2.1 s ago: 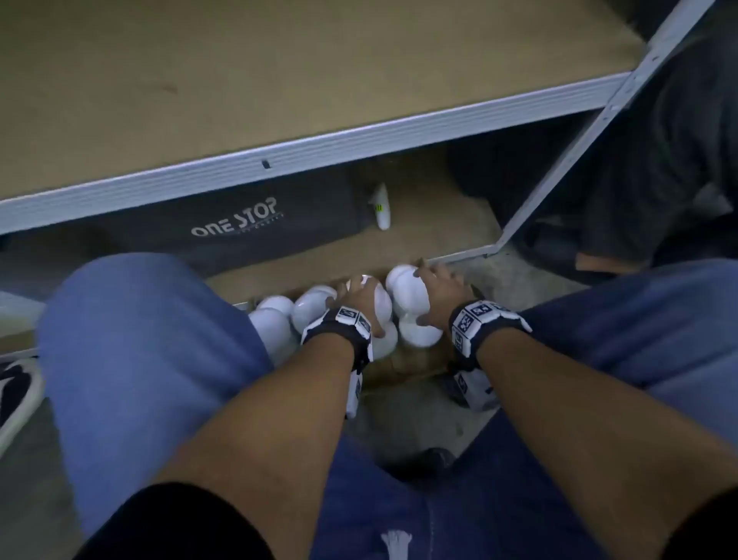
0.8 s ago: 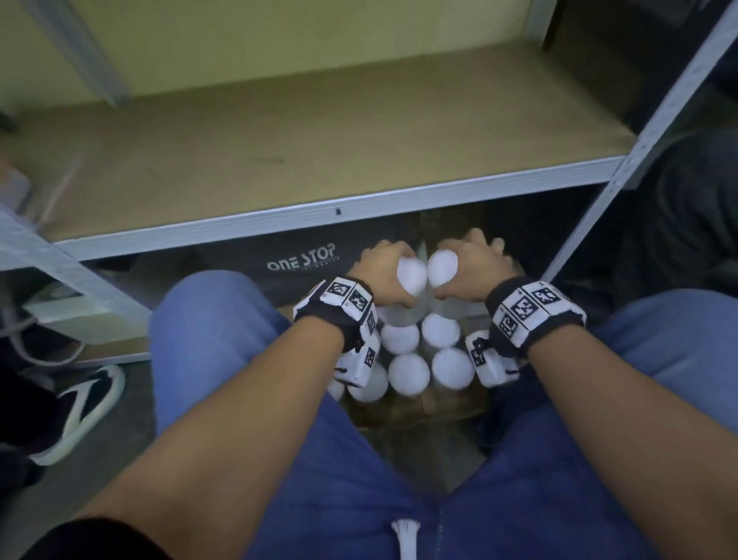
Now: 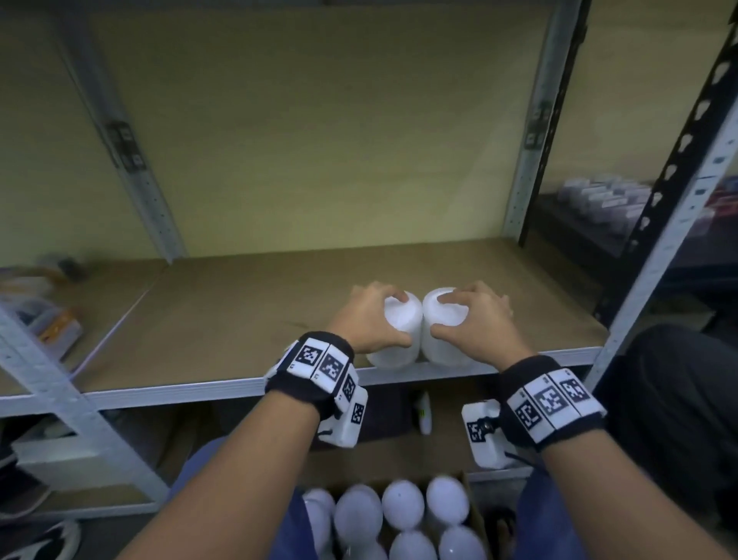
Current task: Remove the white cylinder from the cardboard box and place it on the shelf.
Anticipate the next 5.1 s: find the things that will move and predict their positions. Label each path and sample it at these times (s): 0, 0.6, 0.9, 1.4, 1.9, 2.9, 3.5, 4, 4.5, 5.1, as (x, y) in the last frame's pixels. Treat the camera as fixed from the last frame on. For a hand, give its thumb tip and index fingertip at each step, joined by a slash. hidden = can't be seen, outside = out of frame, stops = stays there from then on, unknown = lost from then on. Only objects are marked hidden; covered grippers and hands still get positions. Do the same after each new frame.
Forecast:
white cylindrical tub: (395, 331) (395, 336) (395, 333) (397, 325) (415, 296) (435, 251) (433, 243) stops
white cylindrical tub: (446, 327) (442, 333) (441, 331) (443, 324) (456, 296) (463, 251) (465, 243) stops
left hand: (410, 339)/(407, 301) (401, 342)/(404, 305) (394, 337)/(395, 317) (387, 319)/(401, 315) (409, 286)/(420, 284) (425, 236)/(432, 237) (425, 240)/(428, 224) (383, 282)/(385, 264) (315, 437)/(318, 420) (327, 543)/(322, 490)
right hand: (429, 326)/(437, 299) (430, 335)/(436, 305) (448, 335)/(442, 322) (456, 320)/(442, 315) (468, 289)/(458, 285) (469, 240)/(467, 239) (469, 238)/(467, 223) (431, 289)/(428, 273) (359, 422)/(358, 412) (357, 529)/(360, 483)

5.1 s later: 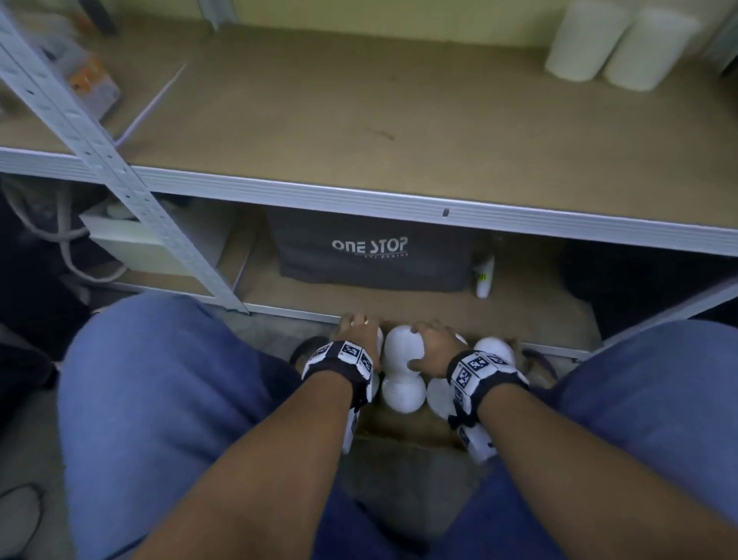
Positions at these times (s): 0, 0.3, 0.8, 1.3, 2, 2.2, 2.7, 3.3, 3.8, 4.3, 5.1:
white cylindrical tub: (367, 343) (361, 351) (367, 354) (373, 303) (418, 155) (430, 147) (431, 155) (438, 148) (451, 109) (462, 71) (468, 46)
white cylindrical tub: (404, 349) (402, 353) (405, 353) (417, 311) (503, 168) (509, 157) (509, 162) (504, 158) (511, 115) (514, 72) (520, 47)
left hand: (377, 366)/(376, 322) (365, 381)/(365, 331) (372, 380)/(365, 328) (380, 326)/(379, 273) (443, 147)/(442, 67) (462, 134)/(449, 69) (464, 140)/(445, 88) (435, 119)/(462, 120) (441, 64)/(473, 75) (454, 27)/(482, 27) (472, 21)/(487, 2)
right hand: (408, 363)/(415, 325) (396, 384)/(404, 325) (394, 378)/(407, 326) (413, 332)/(427, 277) (503, 182)/(530, 115) (506, 161)/(533, 109) (513, 148)/(537, 106) (546, 143)/(526, 130) (552, 92)/(536, 87) (554, 34)/(540, 38) (543, 22)/(541, 7)

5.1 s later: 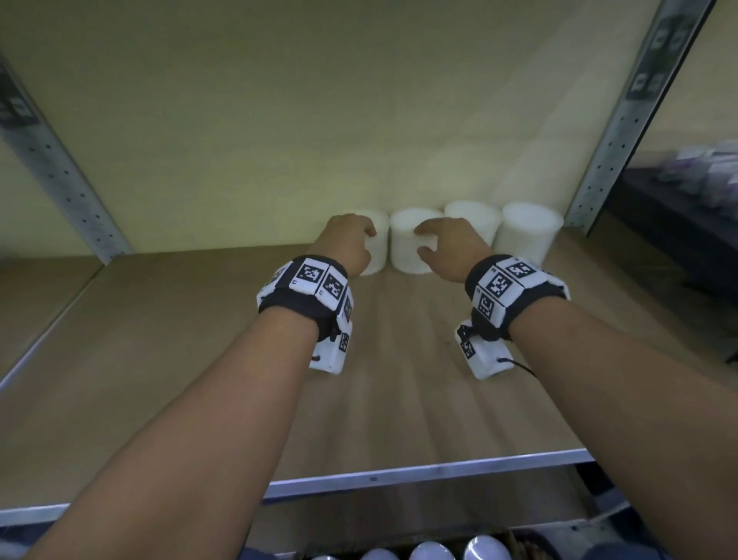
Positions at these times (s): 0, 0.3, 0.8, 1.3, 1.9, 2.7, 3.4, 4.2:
white cylindrical tub: outside outside outside outside outside outside outside (322, 423)
white cylindrical tub: outside outside outside outside outside outside outside (421, 425)
left hand: (360, 249)/(371, 228) (376, 288)/(380, 259) (448, 463)/(451, 429) outside outside outside outside/(489, 523) (349, 440)/(319, 369)
right hand: (425, 244)/(420, 227) (447, 299)/(437, 281) (530, 462)/(512, 456) outside outside outside outside/(546, 502) (405, 433)/(409, 369)

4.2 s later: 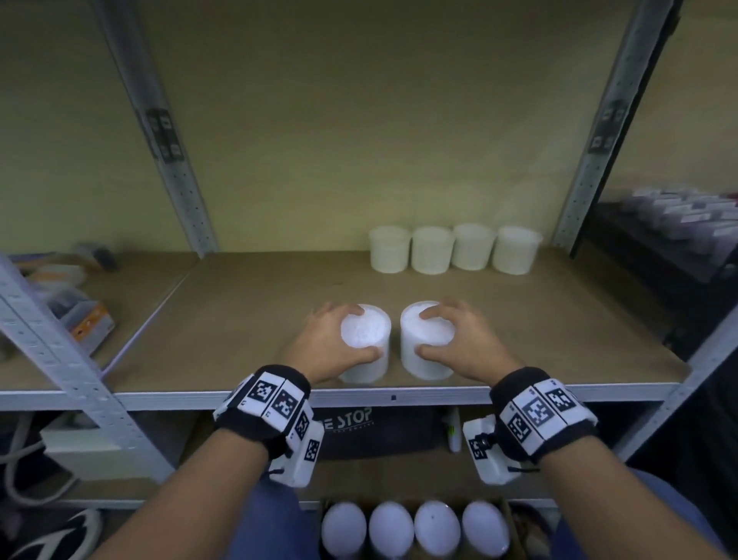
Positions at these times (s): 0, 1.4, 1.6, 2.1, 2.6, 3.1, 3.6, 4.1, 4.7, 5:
white cylindrical tub: (364, 343) (346, 322) (334, 311) (315, 280) (308, 263) (312, 252) (306, 249) stops
white cylindrical tub: (427, 339) (395, 321) (380, 309) (356, 277) (345, 259) (345, 250) stops
left hand: (381, 351)/(362, 313) (332, 320)/(345, 315) (320, 307)/(331, 301) (302, 273)/(311, 269) (297, 253)/(303, 252) (300, 241)/(306, 240) (319, 274)/(323, 260) (357, 396)/(363, 390) outside/(348, 548) outside
right hand: (416, 352)/(421, 318) (408, 317)/(399, 314) (393, 304)/(384, 301) (361, 269)/(356, 270) (350, 247)/(346, 249) (354, 239)/(346, 241) (379, 273)/(372, 268) (404, 422)/(398, 417) outside/(408, 550) outside

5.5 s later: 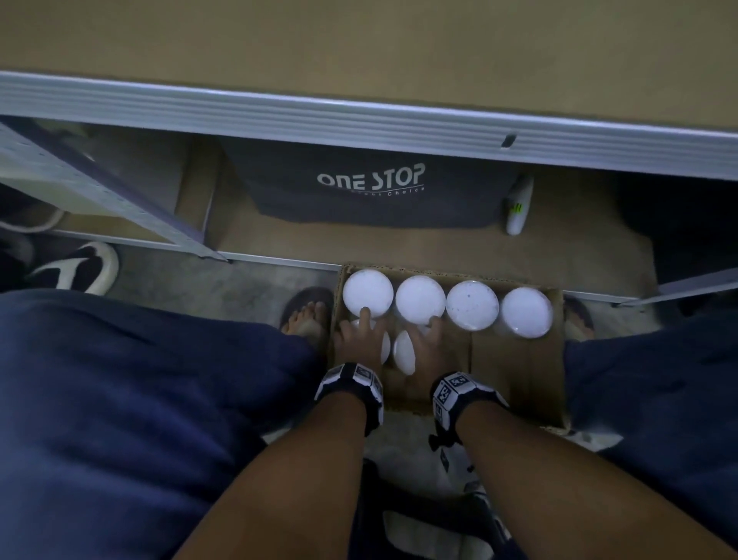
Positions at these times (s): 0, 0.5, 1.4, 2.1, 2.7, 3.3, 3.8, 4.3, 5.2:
white tub with green label: (370, 346) (374, 349) (674, 163) outside outside outside outside outside outside
white cylindrical tub: (412, 352) (435, 355) outside outside outside outside outside outside outside
left hand: (376, 374)/(381, 354) (378, 358)/(375, 304) (660, 214)/outside (705, 19)/outside outside outside outside outside outside
right hand: (380, 373)/(403, 335) (425, 376)/(425, 319) outside outside outside outside outside outside outside

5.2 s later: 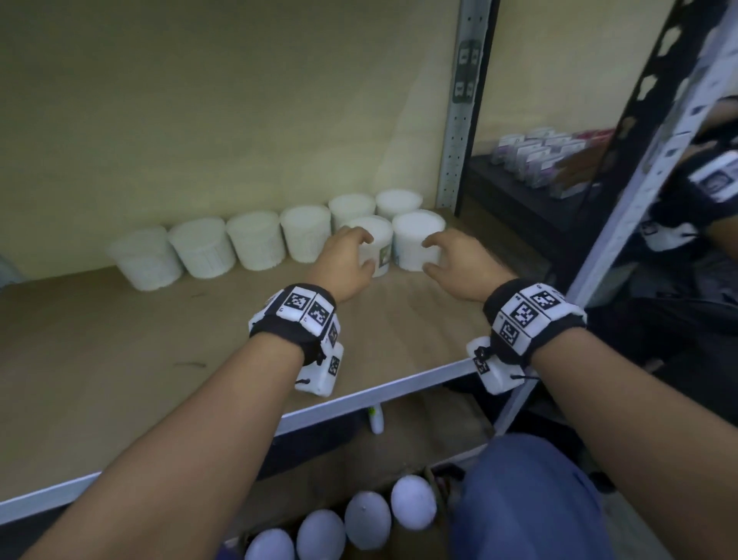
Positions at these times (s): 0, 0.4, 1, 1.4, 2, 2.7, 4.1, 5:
white cylindrical tub: (368, 520) (368, 520) (368, 520) (373, 517) (374, 519) (366, 505) (261, 379) (256, 384)
white cylindrical tub: (413, 502) (413, 502) (413, 502) (409, 500) (409, 502) (420, 500) (324, 363) (321, 366)
left hand: (372, 259)/(370, 238) (390, 362)/(388, 344) (378, 510)/(372, 486) (373, 549)/(375, 497) (375, 542)/(383, 494) (370, 547)/(367, 476) (263, 402)/(256, 344) (234, 397)/(255, 373)
right hand: (425, 266)/(425, 242) (433, 362)/(431, 360) (432, 497)/(431, 486) (417, 528)/(413, 484) (417, 523)/(399, 480) (422, 545)/(410, 467) (310, 384)/(313, 333) (340, 366)/(321, 352)

